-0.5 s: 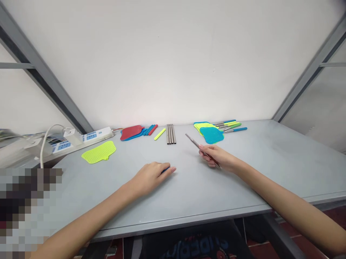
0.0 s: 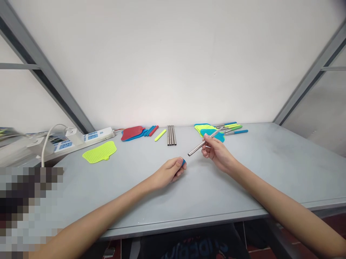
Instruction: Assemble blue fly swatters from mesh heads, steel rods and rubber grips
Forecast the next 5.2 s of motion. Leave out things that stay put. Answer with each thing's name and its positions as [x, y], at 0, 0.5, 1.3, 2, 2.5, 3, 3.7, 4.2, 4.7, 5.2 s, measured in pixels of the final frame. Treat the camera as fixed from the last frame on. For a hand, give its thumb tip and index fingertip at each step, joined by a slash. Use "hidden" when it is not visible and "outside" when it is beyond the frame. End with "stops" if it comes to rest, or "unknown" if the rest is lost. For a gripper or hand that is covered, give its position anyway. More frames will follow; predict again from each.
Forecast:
blue rubber grip: [183, 163] [180, 170] [173, 163] [178, 164] [182, 165] [172, 151] [173, 150] [181, 165] [182, 172] [179, 173]
steel rod: [204, 142] [201, 147] [190, 157] [190, 171] [191, 165] [192, 154] [193, 154] [199, 169] [197, 171] [194, 172]
left hand: [184, 158]/[185, 171] [184, 161]/[186, 174] [180, 164]/[177, 167] [185, 175]/[177, 175] [187, 168]/[177, 170] [168, 148]/[162, 155] [168, 145]/[167, 149] [179, 162]/[173, 170] [186, 173]/[179, 178] [185, 176]/[177, 182]
right hand: [205, 135]/[205, 142] [198, 144]/[196, 150] [197, 153]/[198, 160] [196, 169]/[196, 178] [197, 163]/[195, 172] [198, 154]/[196, 160] [199, 154]/[196, 161] [201, 169]/[208, 180] [200, 172]/[204, 182] [195, 172]/[202, 181]

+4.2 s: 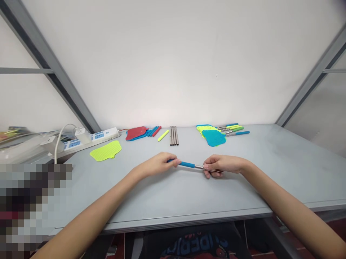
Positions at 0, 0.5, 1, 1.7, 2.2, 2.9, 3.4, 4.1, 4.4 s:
blue rubber grip: [183, 163] [184, 170] [182, 172] [186, 173] [182, 185] [182, 161] [174, 142] [192, 146] [194, 148]
steel rod: [201, 168] [199, 170] [195, 171] [196, 173] [193, 184] [189, 160] [175, 119] [175, 141] [176, 145]
left hand: [181, 161]/[176, 169] [188, 172]/[181, 177] [187, 174]/[179, 180] [188, 177]/[180, 179] [181, 188]/[172, 193] [177, 164]/[177, 164] [179, 139]/[180, 140] [172, 137]/[174, 139] [177, 142]/[176, 145]
right hand: [203, 168]/[209, 178] [201, 170]/[205, 180] [197, 171]/[203, 180] [195, 173]/[201, 184] [193, 184]/[201, 192] [189, 160]/[188, 166] [204, 140]/[194, 143] [197, 147]/[194, 152] [198, 147]/[197, 152]

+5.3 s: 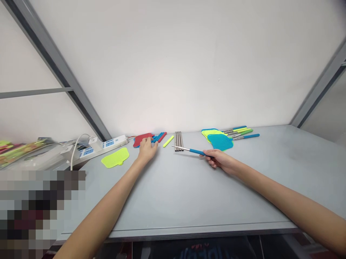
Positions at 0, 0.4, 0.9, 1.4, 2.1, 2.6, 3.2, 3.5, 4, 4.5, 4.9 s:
steel rod: [182, 148] [181, 149] [181, 150] [181, 150] [181, 150] [182, 149] [182, 147] [185, 145] [188, 149] [187, 155] [188, 154]
blue mesh swatter head: [151, 142] [149, 142] [150, 141] [150, 142] [151, 139] [156, 143] [167, 166] [167, 167] [162, 170] stops
red mesh swatter head: [142, 139] [141, 138] [140, 140] [136, 141] [133, 141] [137, 144] stops
left hand: [157, 143]/[155, 140] [153, 145]/[151, 142] [150, 145]/[151, 145] [151, 144]/[149, 142] [146, 135]/[149, 138] [143, 131]/[148, 133] [173, 147]/[171, 156] stops
right hand: [203, 151]/[202, 157] [203, 152]/[203, 158] [203, 152]/[203, 158] [203, 152]/[202, 158] [203, 152]/[201, 158] [204, 151]/[203, 157] [205, 151]/[203, 156] [207, 149]/[207, 153] [210, 148]/[215, 151] [209, 150]/[213, 152] [209, 149]/[211, 151]

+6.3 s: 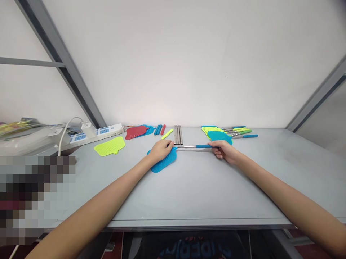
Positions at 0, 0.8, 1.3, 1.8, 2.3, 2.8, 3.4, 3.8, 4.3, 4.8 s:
blue rubber grip: [205, 146] [207, 150] [208, 151] [206, 151] [217, 139] [216, 147] [216, 147] [216, 146] [215, 153] [217, 154]
steel rod: [187, 147] [189, 154] [190, 154] [191, 154] [199, 141] [201, 148] [202, 148] [201, 147] [201, 153] [202, 154]
blue mesh swatter head: [164, 160] [164, 163] [163, 163] [165, 164] [174, 146] [175, 152] stops
left hand: [174, 142]/[170, 150] [179, 149]/[177, 155] [179, 148]/[175, 156] [180, 148]/[177, 156] [174, 136]/[172, 134] [179, 141]/[180, 143] [179, 140]/[182, 141] [178, 141]/[181, 142] [180, 144]/[180, 144] [182, 144]/[181, 145]
right hand: [209, 143]/[209, 145] [209, 146]/[215, 149] [210, 145]/[210, 155] [211, 149]/[213, 155] [221, 138]/[227, 143] [220, 145]/[226, 153] [220, 146]/[221, 151] [219, 147]/[220, 150] [215, 152]/[220, 161] [217, 152]/[222, 162]

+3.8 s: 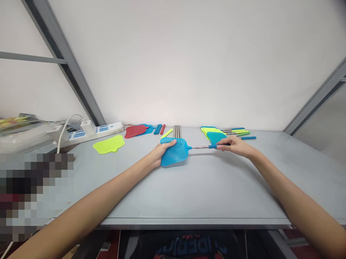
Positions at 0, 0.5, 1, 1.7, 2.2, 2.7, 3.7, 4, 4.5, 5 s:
blue rubber grip: [215, 147] [214, 153] [215, 155] [219, 159] [221, 163] [224, 163] stops
steel rod: [200, 147] [200, 153] [201, 154] [202, 157] [203, 160] [203, 159] [203, 160] stops
left hand: [177, 141]/[180, 142] [179, 144]/[179, 144] [181, 144]/[180, 145] [182, 144]/[183, 146] [183, 146]/[181, 147] [183, 145]/[183, 147] [183, 145]/[183, 148] [182, 146]/[181, 150] stops
right hand: [217, 147]/[218, 151] [214, 152]/[218, 161] [216, 153]/[220, 162] [209, 158]/[211, 165] [208, 160]/[215, 168] [210, 159]/[211, 169] [211, 159]/[211, 170] [212, 161]/[211, 170] stops

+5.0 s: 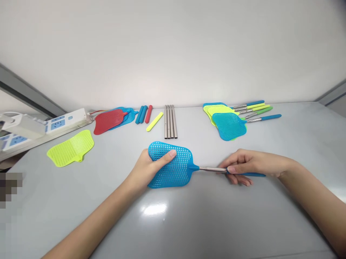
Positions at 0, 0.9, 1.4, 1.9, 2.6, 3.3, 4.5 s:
blue rubber grip: [247, 173] [248, 179] [221, 163] [221, 172] [225, 177] [213, 183] [223, 182]
steel rod: [213, 169] [212, 169] [198, 161] [200, 175] [206, 181] [196, 180] [199, 180]
blue mesh swatter head: [170, 165] [170, 169] [158, 161] [157, 202] [158, 215] [136, 183] [139, 180]
left hand: [176, 153]/[176, 156] [177, 155]/[180, 152] [162, 146]/[147, 127] [190, 185]/[181, 183] [197, 196]/[187, 200] [182, 182]/[184, 185] [195, 185]/[189, 187]
right hand: [228, 173]/[222, 180] [226, 178]/[218, 175] [226, 169]/[222, 170] [225, 174]/[226, 179] [227, 177]/[232, 185] [216, 184]/[220, 195] [215, 179]/[213, 192]

